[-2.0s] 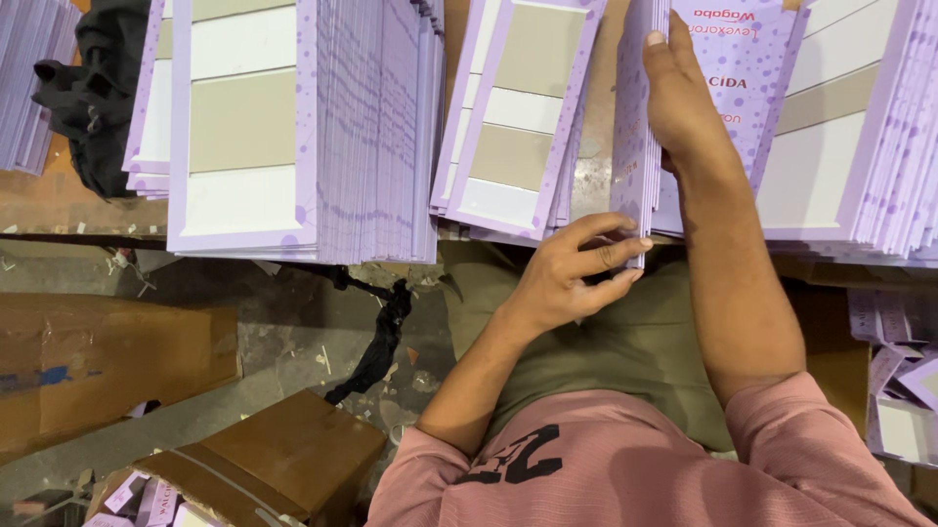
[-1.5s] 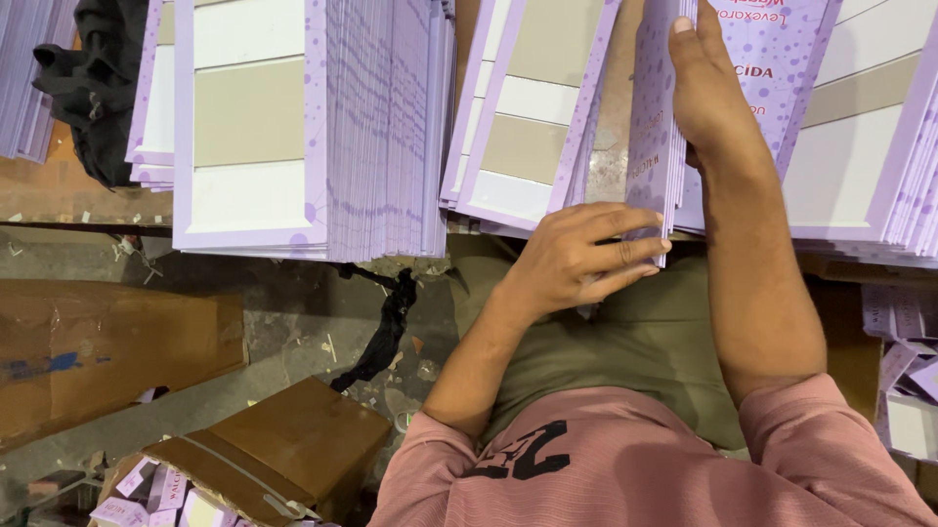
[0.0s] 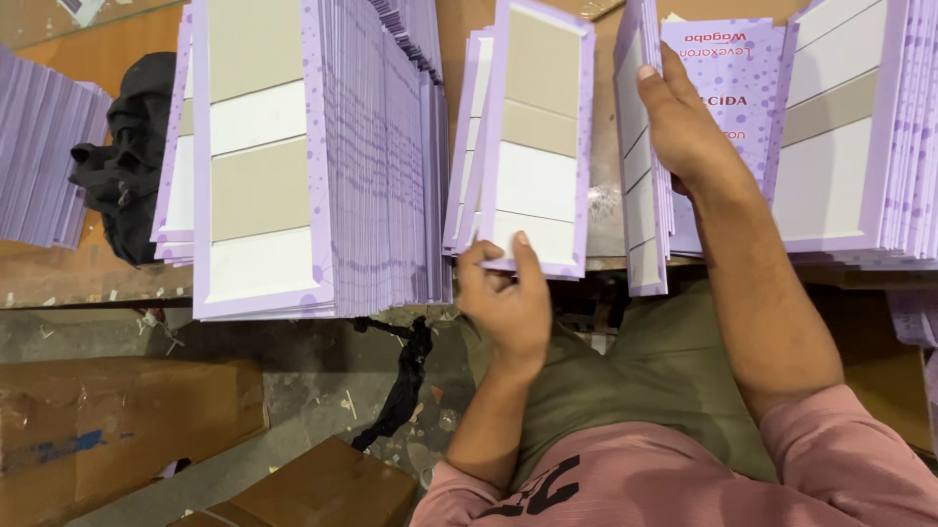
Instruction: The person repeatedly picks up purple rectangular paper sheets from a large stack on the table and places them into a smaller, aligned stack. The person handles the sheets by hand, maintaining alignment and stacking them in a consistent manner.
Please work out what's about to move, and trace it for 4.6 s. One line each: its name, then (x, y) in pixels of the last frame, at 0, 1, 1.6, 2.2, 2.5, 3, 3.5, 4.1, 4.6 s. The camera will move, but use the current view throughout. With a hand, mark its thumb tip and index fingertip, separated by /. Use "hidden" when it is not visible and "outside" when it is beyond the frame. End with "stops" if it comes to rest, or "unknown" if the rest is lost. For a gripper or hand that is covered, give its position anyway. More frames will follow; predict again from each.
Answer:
thin bunch of purple sheets: (642, 154) (654, 142) (646, 134) (641, 127) (644, 132) (643, 138) (643, 130) (647, 126) (651, 117)
purple sheet with white and grey panels: (538, 139) (515, 152) hidden hidden hidden hidden hidden hidden hidden
purple sheet with white panels: (636, 161) (629, 155) (534, 113) (509, 140) (509, 140) (509, 140) hidden hidden hidden
purple sheet with white and grey panels: hidden hidden hidden hidden hidden (595, 139) (482, 160) (477, 179) (477, 179)
purple sheet with white and grey panels: hidden hidden hidden hidden hidden (640, 139) (640, 132) (641, 128) (597, 124)
left hand: (521, 236)/(506, 242) (639, 280)/(633, 231) (530, 245)/(548, 189) (668, 277)/(648, 221) (665, 264)/(669, 226) (605, 224)/(602, 206) (496, 248)/(444, 222) (675, 278)/(655, 230) (607, 215)/(590, 178)
right hand: (645, 69)/(656, 36) (659, 63)/(650, 34) (659, 65)/(654, 36) (656, 62)/(651, 29) (658, 62)/(646, 25) (656, 62)/(653, 30) (658, 62)/(655, 35) (673, 54)/(652, 40) (668, 53)/(642, 40)

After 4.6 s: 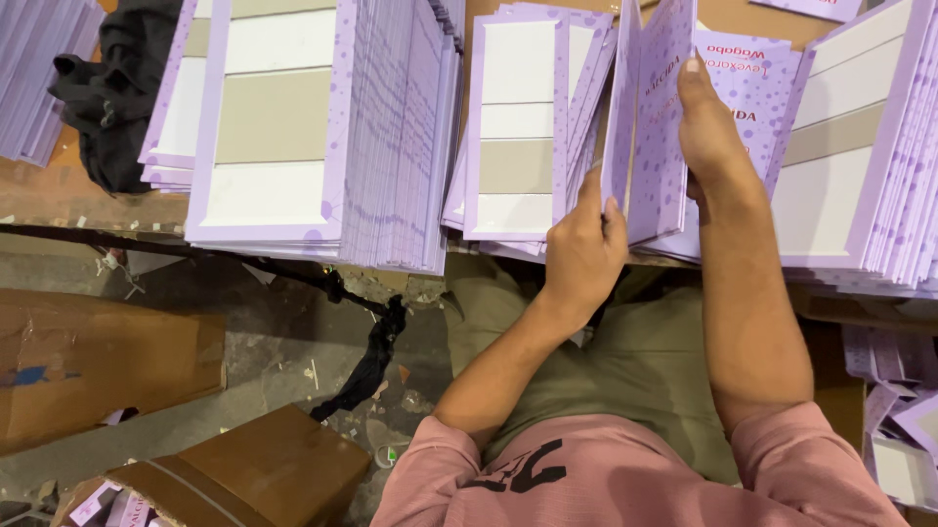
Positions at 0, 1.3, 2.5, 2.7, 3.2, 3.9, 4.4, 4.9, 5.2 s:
thin bunch of purple sheets: (664, 120) (669, 30) (661, 115) (659, 113) (665, 116) (671, 78) (655, 134) (684, 151) (535, 135)
purple sheet with white and grey panels: (620, 110) (674, 237) (527, 122) (527, 122) (527, 122) (527, 122) hidden hidden hidden
purple sheet with white and grey panels: hidden hidden hidden hidden (633, 114) (732, 132) (551, 227) (513, 165) hidden
left hand: (614, 204)/(603, 165) (613, 246)/(586, 199) (652, 168)/(605, 111) (656, 168)/(604, 107) (623, 174)/(596, 117) (535, 211)/(499, 169) (682, 58)/(631, 58) (587, 31)/outside (504, 127)/(473, 116)
right hand: (690, 58)/(665, 46) (678, 63)/(674, 34) (681, 63)/(660, 66) (682, 67)/(670, 71) (682, 73)/(670, 48) (683, 91)/(666, 74) (676, 108)/(663, 96) (727, 151)/(718, 125) (581, 126)/(605, 100)

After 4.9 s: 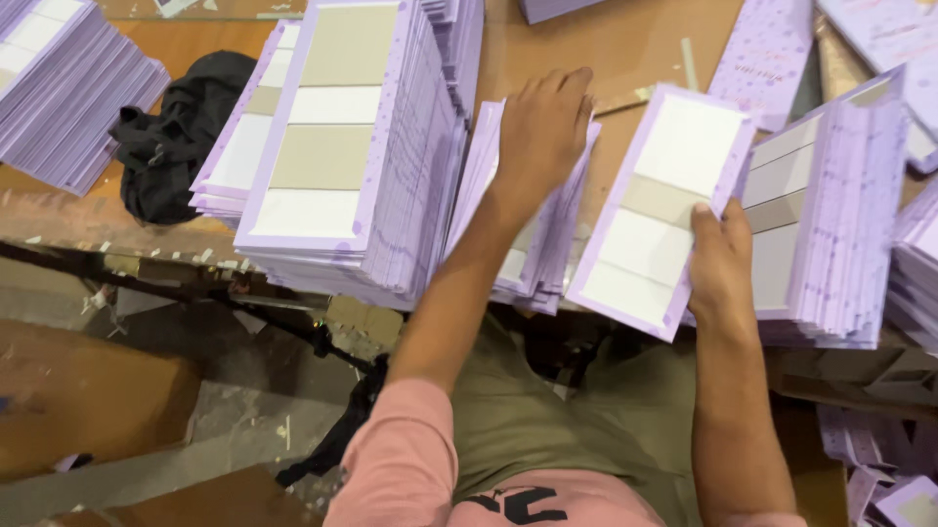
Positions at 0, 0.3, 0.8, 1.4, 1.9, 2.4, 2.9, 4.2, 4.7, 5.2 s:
thin bunch of purple sheets: (663, 205) (539, 184) (529, 175) hidden hidden hidden hidden hidden hidden hidden
small stack of purple sheets: (535, 212) (535, 212) (531, 196) (532, 187) (560, 250) (563, 268) (620, 206) (653, 149) (614, 138) (646, 141)
left hand: (586, 104)/(582, 79) (517, 170)/(490, 161) (530, 178)/(469, 170) (517, 146)/(496, 175) (544, 220)/(500, 228) (544, 291)/(546, 295) (581, 261)/(532, 235) (616, 180)/(588, 120) (574, 212)/(557, 156) (608, 202)/(593, 151)
right hand: (697, 205)/(688, 186) (577, 182)/(597, 165) (555, 170)/(582, 194) (540, 169)/(556, 186) (564, 243)/(588, 249) (565, 255)/(602, 257) (626, 187)/(595, 180) (637, 168)/(632, 147) (584, 204)/(603, 167) (603, 197)/(681, 119)

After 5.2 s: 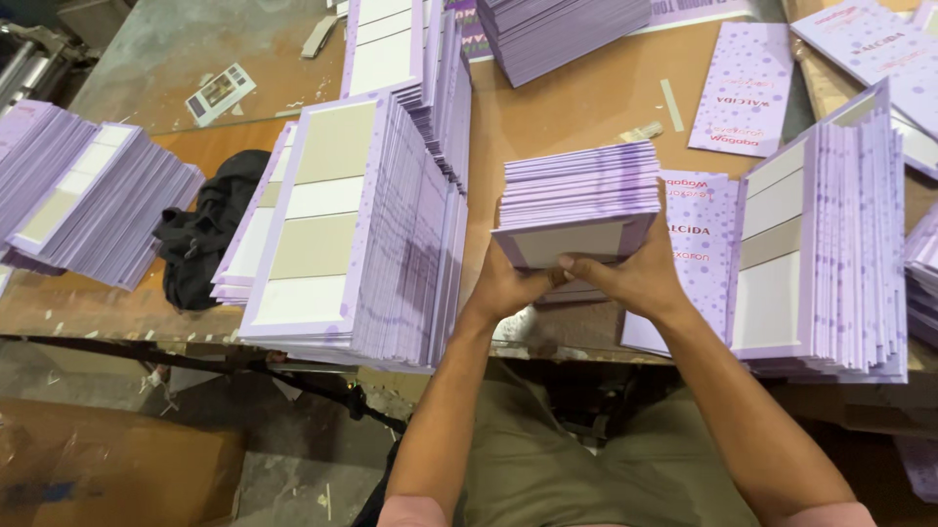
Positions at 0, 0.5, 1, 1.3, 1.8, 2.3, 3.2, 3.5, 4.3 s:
small stack of purple sheets: (576, 217) (549, 200) (555, 210) (559, 204) (608, 179) (568, 238) (563, 370) (538, 348) (468, 236)
left hand: (573, 264)/(552, 216) (569, 263)/(542, 211) (561, 269)/(547, 228) (563, 268)/(544, 226) (569, 260)/(535, 207) (566, 292)/(540, 255) (517, 335)/(476, 284) (501, 380)/(479, 342) (460, 294)/(457, 288)
right hand: (566, 260)/(634, 176) (561, 252)/(585, 207) (558, 260)/(569, 241) (561, 263)/(578, 228) (584, 263)/(601, 232) (569, 287)/(575, 253) (586, 253)/(569, 256) (553, 300)/(537, 318) (493, 252)/(491, 274)

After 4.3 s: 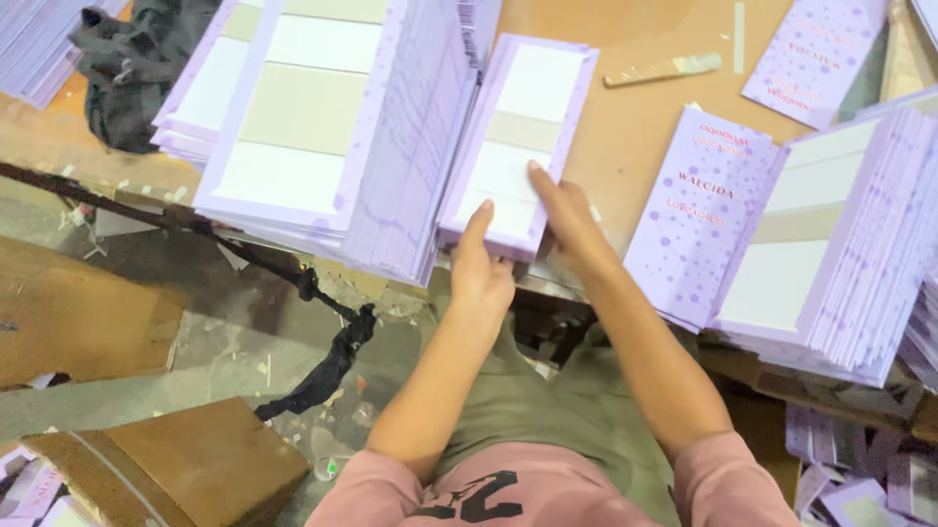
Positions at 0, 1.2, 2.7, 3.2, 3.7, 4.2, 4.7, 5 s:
small stack of purple sheets: (519, 143) (551, 35) stops
thick stack of purple sheets: (828, 242) (828, 242) (821, 234) (761, 226) (726, 172) (710, 133) (676, 168) (610, 214)
left hand: (489, 209)/(481, 201) (663, 194)/(620, 184) (709, 178)/(671, 186) (839, 249)/(784, 153) (771, 176)/(761, 108) (716, 194)/(724, 64) (684, 231)/(691, 180) (653, 247)/(667, 206)
right hand: (535, 168)/(521, 193) (692, 267)/(737, 262) (785, 307)/(869, 309) (711, 324)/(794, 292) (744, 262)/(749, 241) (741, 191)/(818, 121) (670, 234)/(710, 199) (627, 237)/(652, 211)

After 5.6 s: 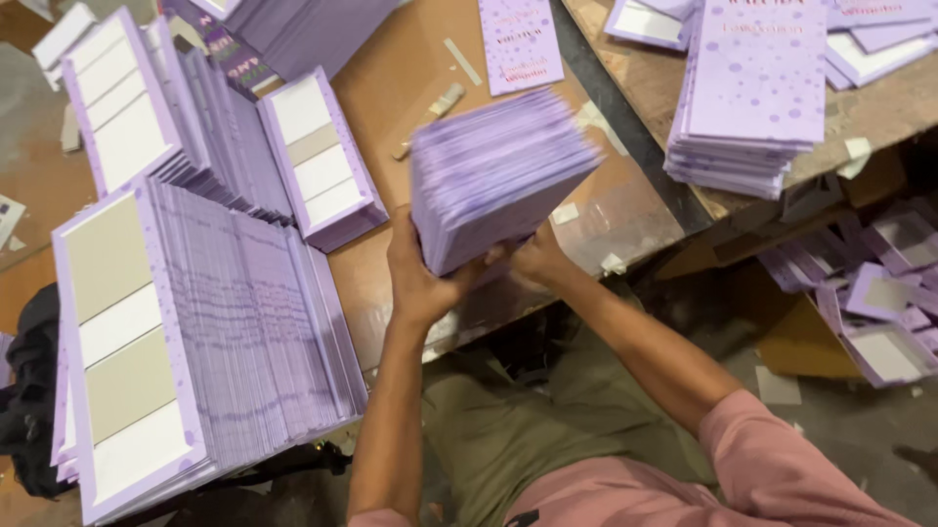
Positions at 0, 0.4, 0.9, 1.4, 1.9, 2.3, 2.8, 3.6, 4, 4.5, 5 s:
thick stack of purple sheets: (498, 179) (487, 189) (536, 210) (539, 211) (526, 202) (536, 198) (510, 204) (520, 195) (522, 193) (518, 201) (510, 200)
purple sheet with white panels: hidden hidden hidden (490, 231) (463, 238) (436, 253) (410, 259) (410, 259) (410, 259) (410, 259) hidden
purple sheet with white panels: hidden hidden hidden hidden hidden (492, 225) (474, 227) (468, 223) (469, 220) (437, 245) (412, 262)
left hand: (495, 247)/(438, 204) (504, 209)/(443, 170) (551, 218)/(484, 179) (527, 218)/(487, 201) (514, 229)/(444, 193) (495, 253)/(427, 202) (507, 236)/(449, 195) (483, 236)/(445, 202) (485, 235)/(452, 201) (444, 245)/(416, 215) (493, 270)/(429, 213)
right hand: (486, 243)/(494, 210) (509, 209)/(532, 181) (531, 188)/(528, 177) (534, 204)/(539, 163) (521, 208)/(540, 139) (523, 211)/(553, 142) (496, 205)/(526, 153) (494, 207)/(531, 151) (497, 209)/(533, 150) (504, 208)/(537, 145) (494, 210)/(527, 145)

